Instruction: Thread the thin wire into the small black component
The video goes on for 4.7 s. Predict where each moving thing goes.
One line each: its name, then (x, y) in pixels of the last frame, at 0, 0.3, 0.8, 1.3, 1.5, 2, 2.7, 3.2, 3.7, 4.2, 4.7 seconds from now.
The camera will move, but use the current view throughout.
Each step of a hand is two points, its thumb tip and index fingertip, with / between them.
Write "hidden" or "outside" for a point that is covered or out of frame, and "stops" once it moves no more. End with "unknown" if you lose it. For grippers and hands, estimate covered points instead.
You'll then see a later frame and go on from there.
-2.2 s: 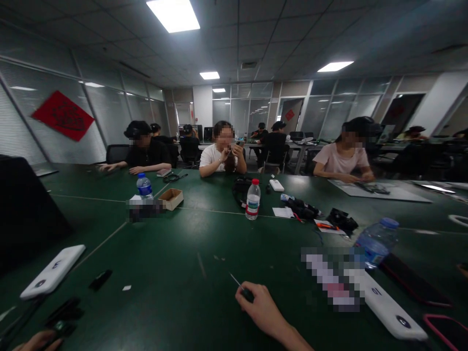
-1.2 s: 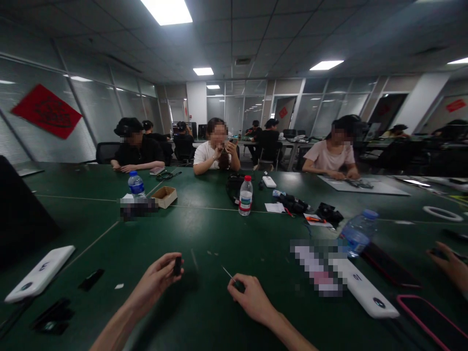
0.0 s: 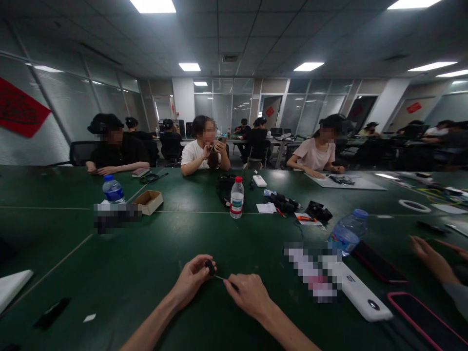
thin metal wire tool with black handle: (227, 281) (226, 279) (225, 282) (226, 280) (233, 273) (227, 280) stops
right hand: (227, 280)/(231, 288) (227, 279)/(230, 289) (227, 281)/(229, 291) (229, 273)/(230, 284) (231, 269)/(230, 280) (226, 281)/(229, 289) stops

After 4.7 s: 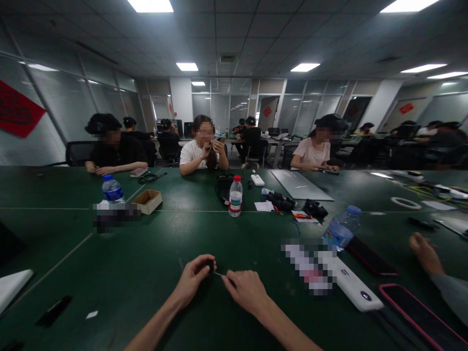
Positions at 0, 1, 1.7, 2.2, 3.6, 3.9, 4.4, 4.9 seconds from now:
small black component: (210, 265) (210, 266) (210, 266) (216, 275) (210, 266) (210, 266) (219, 279) (210, 265)
thin metal wire tool with black handle: (225, 278) (227, 274) (226, 275) (236, 259) (226, 277) (226, 277) (234, 262) (231, 267)
left hand: (210, 267)/(213, 258) (209, 265)/(211, 255) (209, 266)/(211, 257) (214, 272)/(218, 263) (210, 267)/(213, 257) (210, 267)/(214, 257) (218, 278)/(223, 268) (210, 267)/(212, 256)
right hand: (225, 276)/(229, 283) (226, 273)/(229, 281) (226, 274)/(229, 281) (233, 261)/(232, 272) (225, 276)/(230, 282) (225, 276)/(230, 283) (234, 260)/(232, 271) (231, 266)/(232, 275)

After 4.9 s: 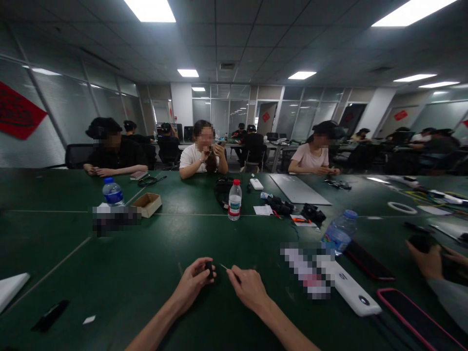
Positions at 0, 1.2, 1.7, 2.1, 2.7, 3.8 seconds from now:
right hand: (230, 270)/(231, 279) (229, 271)/(231, 280) (229, 272)/(231, 280) (230, 277)/(228, 279) (226, 277)/(228, 280) (225, 277)/(230, 283)

